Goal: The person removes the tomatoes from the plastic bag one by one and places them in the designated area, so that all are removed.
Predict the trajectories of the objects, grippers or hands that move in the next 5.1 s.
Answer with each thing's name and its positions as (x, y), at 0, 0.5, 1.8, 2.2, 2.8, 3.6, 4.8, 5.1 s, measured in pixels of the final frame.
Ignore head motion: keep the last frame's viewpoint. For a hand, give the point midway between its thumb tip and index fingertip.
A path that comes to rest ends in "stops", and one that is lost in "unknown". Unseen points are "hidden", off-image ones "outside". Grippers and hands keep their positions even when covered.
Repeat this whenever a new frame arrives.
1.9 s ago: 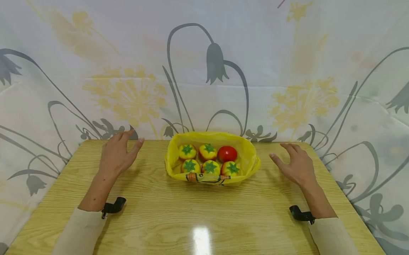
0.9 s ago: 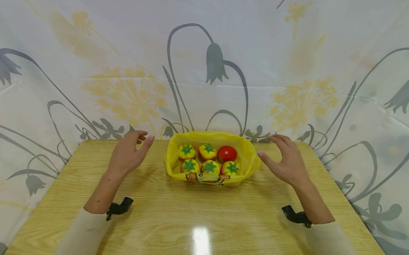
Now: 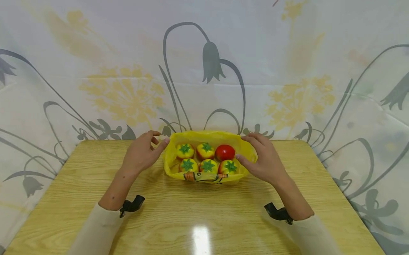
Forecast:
yellow-red tomato with green leaves: (229, 169) (229, 169) (227, 168) (227, 168) (228, 168) (234, 157) (246, 143) (250, 140)
left hand: (167, 138) (172, 141) (173, 145) stops
right hand: (241, 148) (229, 147) (224, 167) (225, 169) (226, 169) (229, 156) (242, 142) (247, 139)

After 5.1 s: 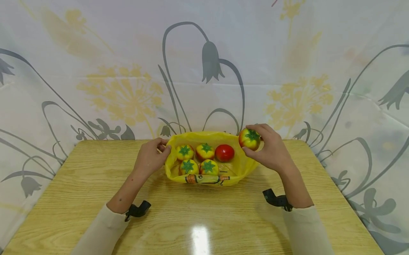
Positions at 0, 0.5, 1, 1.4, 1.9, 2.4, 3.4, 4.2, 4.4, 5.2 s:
yellow-red tomato with green leaves: (250, 140) (259, 135) (265, 135) (265, 137) (263, 140) (260, 144) (260, 147) (257, 146) stops
right hand: (246, 139) (255, 134) (261, 134) (262, 134) (262, 138) (261, 142) (261, 145) (261, 144) (262, 142) (261, 135)

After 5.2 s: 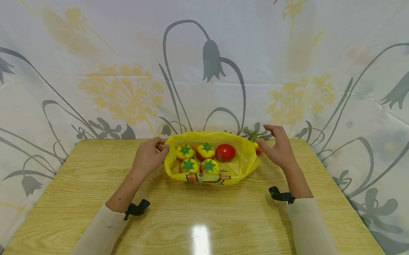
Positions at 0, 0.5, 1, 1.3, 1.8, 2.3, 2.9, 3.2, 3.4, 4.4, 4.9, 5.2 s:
right hand: (262, 134) (256, 133) (247, 136) (240, 139) (225, 148) (216, 157) (211, 165) (210, 166) (210, 167) (209, 170) (210, 169) (212, 166)

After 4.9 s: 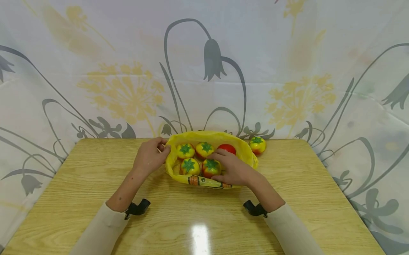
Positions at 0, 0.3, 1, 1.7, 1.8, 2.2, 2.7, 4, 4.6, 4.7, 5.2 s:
yellow-red tomato with green leaves: (212, 168) (214, 165) (221, 159) (229, 150) (230, 150) (236, 146) (243, 143) (261, 137) (268, 138) (269, 138) (272, 139)
right hand: (211, 168) (213, 166) (219, 159) (229, 151) (230, 150) (235, 147) (243, 143) (261, 136) (268, 137) (268, 137) (271, 138)

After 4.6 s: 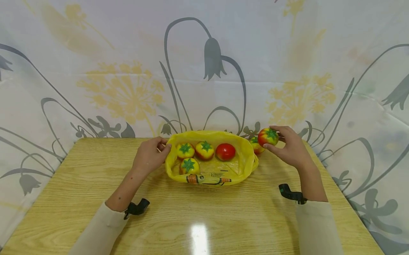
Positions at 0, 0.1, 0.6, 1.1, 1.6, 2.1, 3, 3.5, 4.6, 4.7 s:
yellow-red tomato with green leaves: (268, 138) (269, 138) (272, 139) (276, 140) (278, 142) (278, 144) (276, 145) stops
right hand: (268, 137) (268, 137) (271, 138) (275, 139) (278, 140) (278, 142) (277, 143) (277, 138) (267, 130) (265, 130)

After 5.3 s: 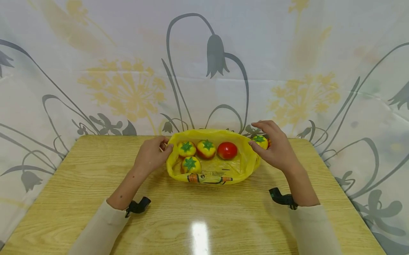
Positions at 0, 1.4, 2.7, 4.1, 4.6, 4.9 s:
red tomato: (228, 151) (228, 151) (225, 157) (231, 150) (242, 142) (247, 140)
right hand: (252, 134) (226, 151) (225, 157) (231, 151) (243, 143) (248, 140)

